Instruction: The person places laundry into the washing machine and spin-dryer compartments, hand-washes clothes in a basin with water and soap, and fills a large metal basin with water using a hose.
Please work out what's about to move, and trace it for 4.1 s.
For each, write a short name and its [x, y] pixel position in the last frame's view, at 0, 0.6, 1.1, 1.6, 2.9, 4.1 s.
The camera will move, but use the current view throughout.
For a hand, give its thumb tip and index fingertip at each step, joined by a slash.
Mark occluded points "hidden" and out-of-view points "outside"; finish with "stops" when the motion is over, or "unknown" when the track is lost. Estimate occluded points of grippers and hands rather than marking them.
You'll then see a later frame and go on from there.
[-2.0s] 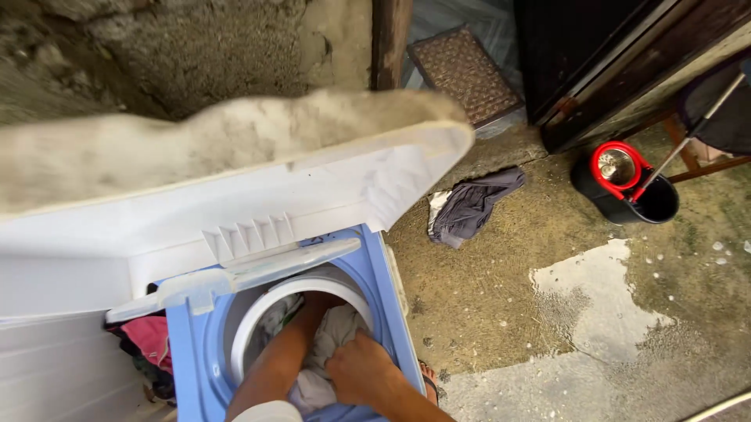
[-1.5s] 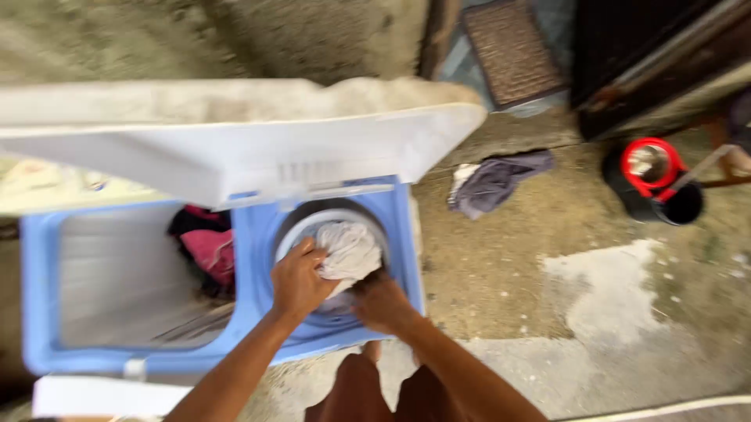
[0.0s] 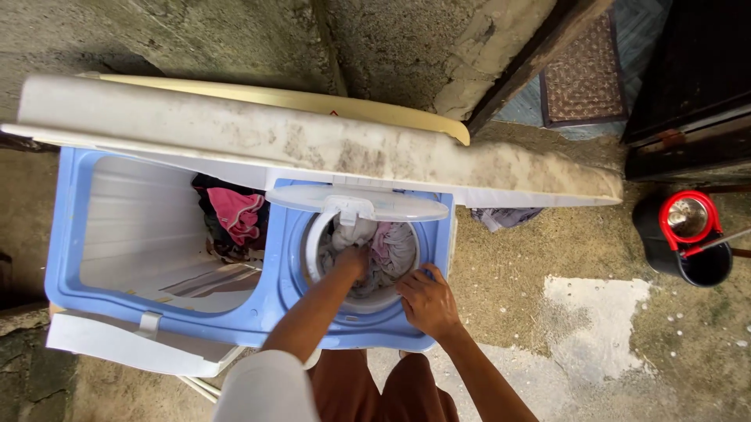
white outer spin-dryer lid: [340, 147] [340, 147] [340, 147] [338, 299] [349, 265] [348, 276]
left hand: [361, 272]/[360, 257] [394, 238]/[390, 213] [215, 300]/[220, 286] [169, 308]/[184, 296] [313, 269]/[281, 235] [315, 271]/[284, 236]
right hand: [405, 293]/[400, 289] [410, 289]/[400, 283] [383, 312]/[383, 290] [379, 396]/[362, 334] [403, 292]/[398, 264] [407, 294]/[402, 265]

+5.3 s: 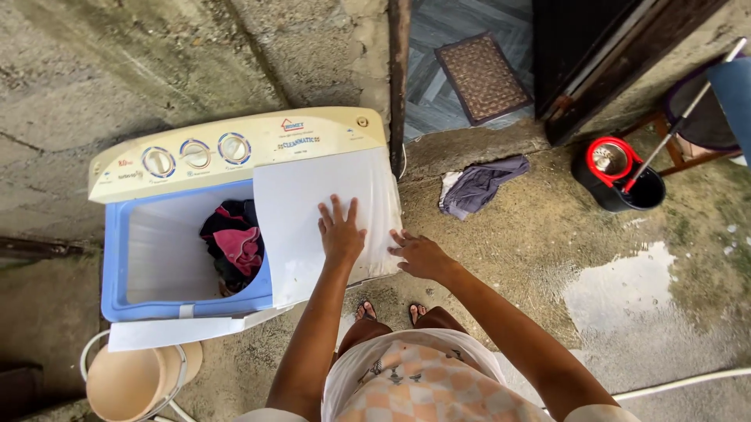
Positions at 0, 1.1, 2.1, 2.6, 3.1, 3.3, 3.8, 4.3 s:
right hand: [401, 266]/[391, 249] [400, 265]/[392, 251] [391, 241]/[378, 228] stops

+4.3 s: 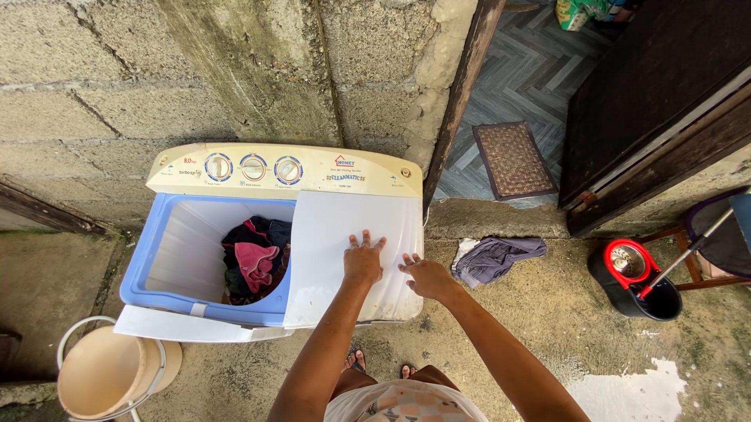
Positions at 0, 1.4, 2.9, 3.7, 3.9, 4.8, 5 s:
left hand: [379, 271]/[383, 238] [378, 272]/[383, 239] [374, 274]/[385, 243] [374, 273]/[385, 242] [373, 274]/[385, 243] [294, 267]/[292, 258] [296, 276]/[296, 266]
right hand: [410, 282]/[400, 266] [410, 286]/[399, 268] [411, 290]/[403, 271] [411, 288]/[403, 270] [411, 289]/[403, 270] [383, 270]/[376, 256] [378, 273]/[373, 261]

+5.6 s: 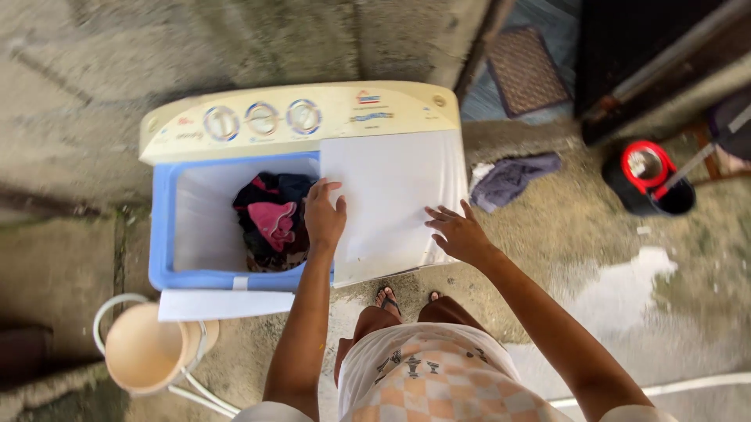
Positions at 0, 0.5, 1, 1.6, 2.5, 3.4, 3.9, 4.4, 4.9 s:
left hand: [344, 198]/[339, 186] [487, 256]/[496, 255] outside outside outside outside outside outside outside
right hand: [434, 237]/[429, 226] [498, 337]/[499, 322] outside outside outside outside outside outside outside

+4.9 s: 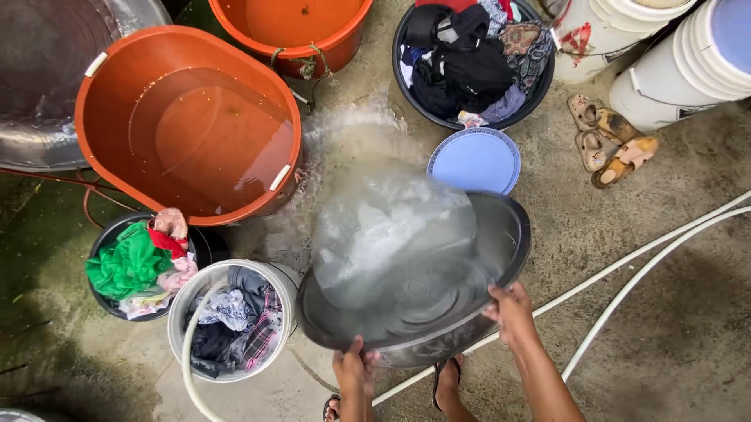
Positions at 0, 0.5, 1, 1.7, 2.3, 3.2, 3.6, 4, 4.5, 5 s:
large steel basin: [413, 279] [416, 262] [405, 238] [414, 270] [429, 228] [429, 228] [429, 228] [429, 228] hidden hidden
white water hose: [190, 381] [190, 381] [190, 381] [190, 381] [201, 398] [291, 351] [343, 294] [343, 294] [343, 294] hidden
left hand: [361, 337]/[359, 340] [341, 245]/[328, 254] [330, 198]/[317, 212] [369, 348]/[349, 346] [231, 385]/[219, 387] [335, 364]/[320, 327] [425, 405]/[426, 384] outside/[592, 417] outside outside
right hand: [493, 291]/[498, 291] [489, 223]/[486, 227] [472, 174]/[471, 184] [485, 337]/[492, 334] [435, 303]/[435, 296] [446, 362]/[447, 349] outside outside outside outside

